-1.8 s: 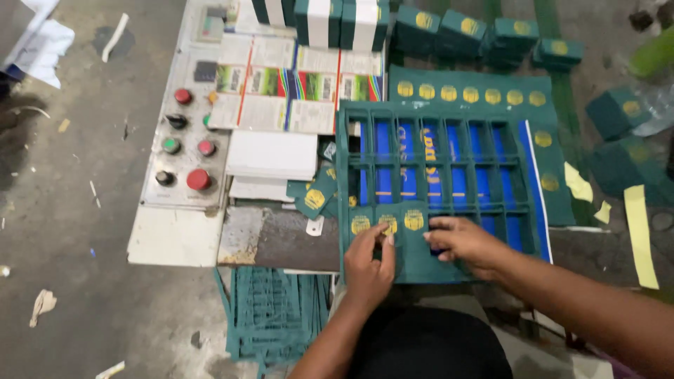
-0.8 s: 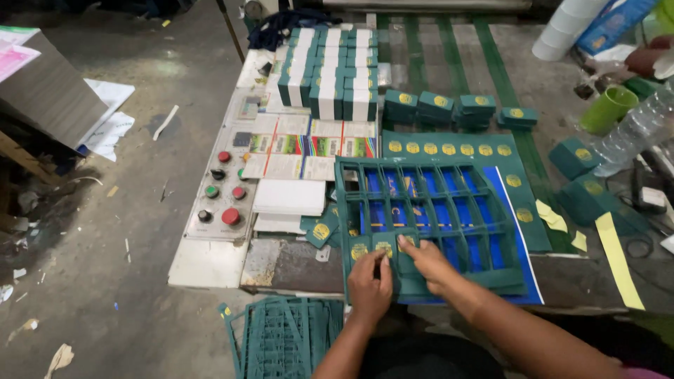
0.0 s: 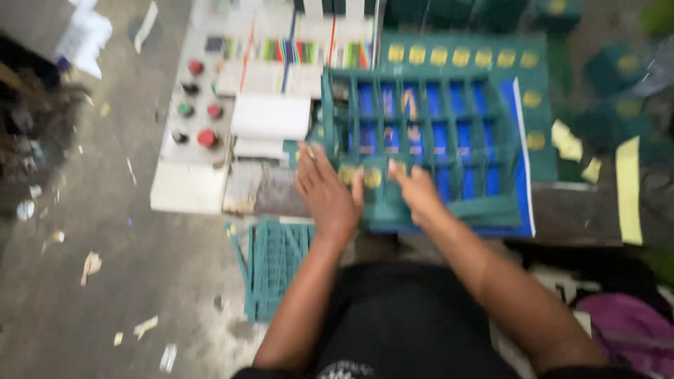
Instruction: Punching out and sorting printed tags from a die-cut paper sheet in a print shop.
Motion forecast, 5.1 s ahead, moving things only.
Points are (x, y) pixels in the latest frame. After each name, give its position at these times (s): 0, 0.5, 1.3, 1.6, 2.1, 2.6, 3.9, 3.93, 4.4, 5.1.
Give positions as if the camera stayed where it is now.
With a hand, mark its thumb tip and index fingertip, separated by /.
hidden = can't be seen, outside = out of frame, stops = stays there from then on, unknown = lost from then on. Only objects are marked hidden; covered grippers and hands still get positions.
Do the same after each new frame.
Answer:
green die-cut sheet stack: (419, 147) (420, 135) (416, 140) (420, 134) (422, 134) (423, 135) (416, 143) (418, 142) (414, 149) (425, 140)
stack of green tags with gold logo: (397, 185) (394, 175) (399, 183) (405, 183) (402, 182) (406, 176) (384, 150) (387, 152) (364, 187) (366, 181)
left hand: (361, 170)/(317, 145) (376, 175)/(370, 147) (377, 178)/(370, 150) (382, 181)/(376, 150) (377, 179)/(368, 152) (402, 205)/(413, 176) (395, 154)/(384, 151) (393, 151)/(383, 150) (368, 183)/(362, 181) (366, 181)/(361, 171)
right hand: (392, 162)/(387, 169) (398, 153)/(386, 167) (402, 158)/(401, 175) (411, 153)/(393, 164) (403, 155)/(391, 168) (405, 150)/(392, 160) (407, 156)/(389, 175) (408, 156)/(388, 175) (408, 159)/(391, 169) (399, 186)/(409, 137)

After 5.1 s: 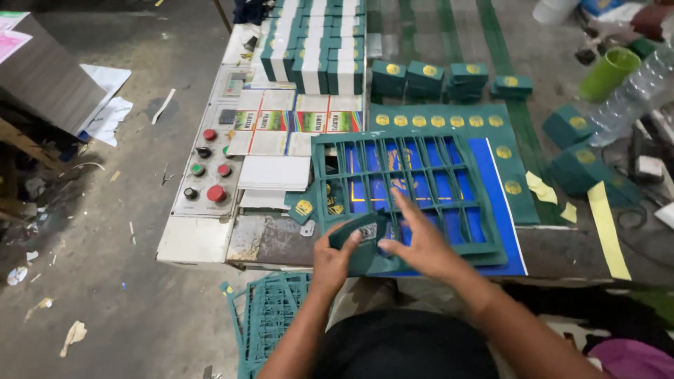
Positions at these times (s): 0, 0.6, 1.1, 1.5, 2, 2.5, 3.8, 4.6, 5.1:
stack of green tags with gold logo: (356, 234) (352, 234) (362, 238) (376, 253) (390, 255) (388, 276) (372, 284) (378, 287) (399, 269)
left hand: (355, 233)/(352, 225) (351, 245)/(337, 220) (346, 249)/(341, 225) (349, 249)/(362, 255) (370, 256)/(371, 252) (354, 239)/(373, 259) (365, 242)/(380, 273) (363, 243)/(380, 269) (374, 255)/(384, 260)
right hand: (385, 237)/(391, 194) (366, 246)/(357, 216) (382, 240)/(366, 222) (409, 254)/(392, 247) (423, 245)/(403, 239) (399, 289)/(398, 273) (405, 283)/(399, 285) (409, 277)/(401, 277) (420, 269)/(415, 252)

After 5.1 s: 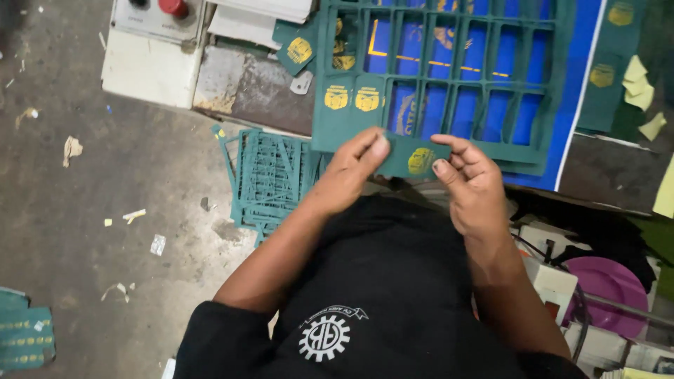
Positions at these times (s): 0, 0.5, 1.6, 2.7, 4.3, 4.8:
green die-cut sheet stack: (444, 58) (444, 58) (444, 58) (444, 58) (419, 69) (422, 81)
stack of green tags with gold logo: (409, 158) (423, 183) (383, 114) (427, 134) hidden outside
left hand: (378, 136)/(391, 142) (392, 170)/(400, 174) (361, 128)/(361, 97) (405, 143)/(400, 121) (353, 138)/(347, 131) (357, 141)/(351, 134)
right hand: (436, 163)/(436, 138) (463, 184)/(427, 158) (400, 128)/(404, 103) (455, 152)/(460, 122) unknown

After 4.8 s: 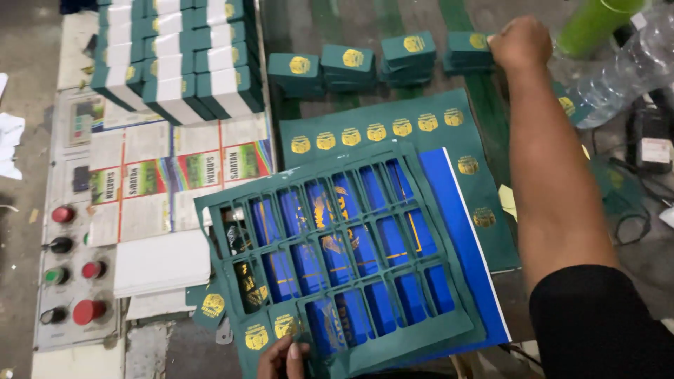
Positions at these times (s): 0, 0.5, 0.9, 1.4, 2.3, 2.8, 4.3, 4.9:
green die-cut sheet stack: (335, 258) (334, 269) (332, 265) (337, 264) (324, 271) (325, 276) (340, 276) (341, 287)
stack of green tags with gold logo: (291, 337) (291, 337) (291, 337) (291, 337) (296, 338) (295, 350) (307, 338) (304, 353)
left hand: (292, 349)/(286, 341) (255, 368)/(252, 358) (250, 363)/(228, 350) (269, 366)/(239, 347) (264, 370)/(213, 356) (259, 352)/(253, 343) (254, 331)/(251, 332) outside/(304, 376)
right hand: (490, 39)/(507, 34) (486, 156)/(479, 148) (331, 350)/(320, 326) (307, 323)/(306, 315) (289, 321)/(288, 309) (287, 331)/(285, 320) (301, 295)/(295, 317) (301, 298)/(294, 308)

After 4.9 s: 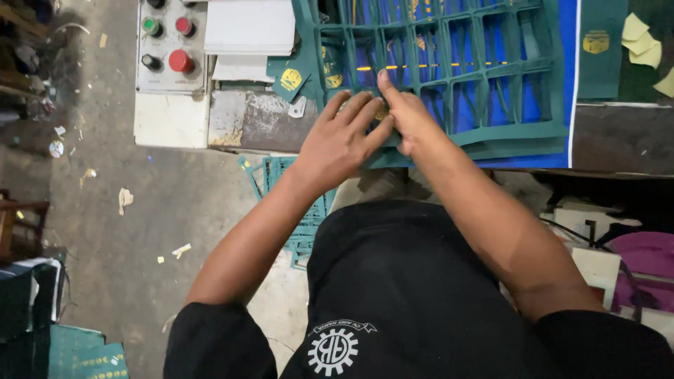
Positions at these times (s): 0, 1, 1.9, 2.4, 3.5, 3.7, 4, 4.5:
green die-cut sheet stack: (434, 55) (432, 68) (433, 67) (439, 58) (441, 50) (423, 65) stops
stack of green tags with gold logo: (381, 114) (362, 78) (355, 82) (372, 89) (342, 102) (346, 109) (397, 133) (433, 136)
left hand: (366, 141)/(388, 113) (368, 71)/(360, 76) (342, 66)/(343, 76) (355, 86)/(355, 82) (333, 96)/(337, 99) (336, 105)/(339, 105) (385, 141)/(372, 114) (414, 150)/(417, 115)
right hand: (384, 73)/(368, 99) (390, 81)/(373, 110) (397, 80)/(380, 109) (396, 77)/(380, 102) (400, 80)/(407, 93) (389, 97)/(394, 63) (417, 144)/(411, 114) (441, 148)/(453, 114)

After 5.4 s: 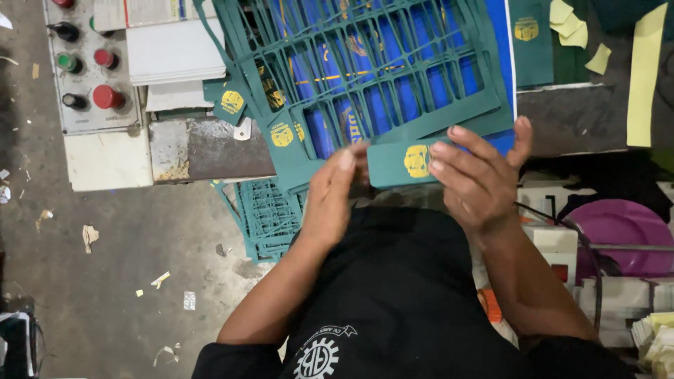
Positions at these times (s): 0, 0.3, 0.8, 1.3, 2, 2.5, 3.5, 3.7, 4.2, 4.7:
stack of green tags with gold logo: (405, 163) (393, 162) (373, 182) (362, 200) (358, 201) (358, 201) (366, 194) (377, 191) (387, 181) (397, 172)
left hand: (355, 163)/(358, 142) (367, 164)/(375, 161) (327, 149)/(351, 163) (342, 144)/(356, 186) (338, 149)/(354, 189) (339, 150)/(355, 186) (317, 159)/(344, 173) (334, 164)/(348, 172) (377, 184)/(369, 169) (383, 174)/(377, 162)
right hand: (443, 158)/(434, 165) (451, 154)/(457, 131) (395, 196)/(394, 176) (387, 211)/(378, 194) (390, 198)/(379, 192) (395, 194)/(389, 190) (373, 217)/(369, 183) (389, 197)/(389, 175) (410, 185)/(412, 166) (420, 178)/(418, 158)

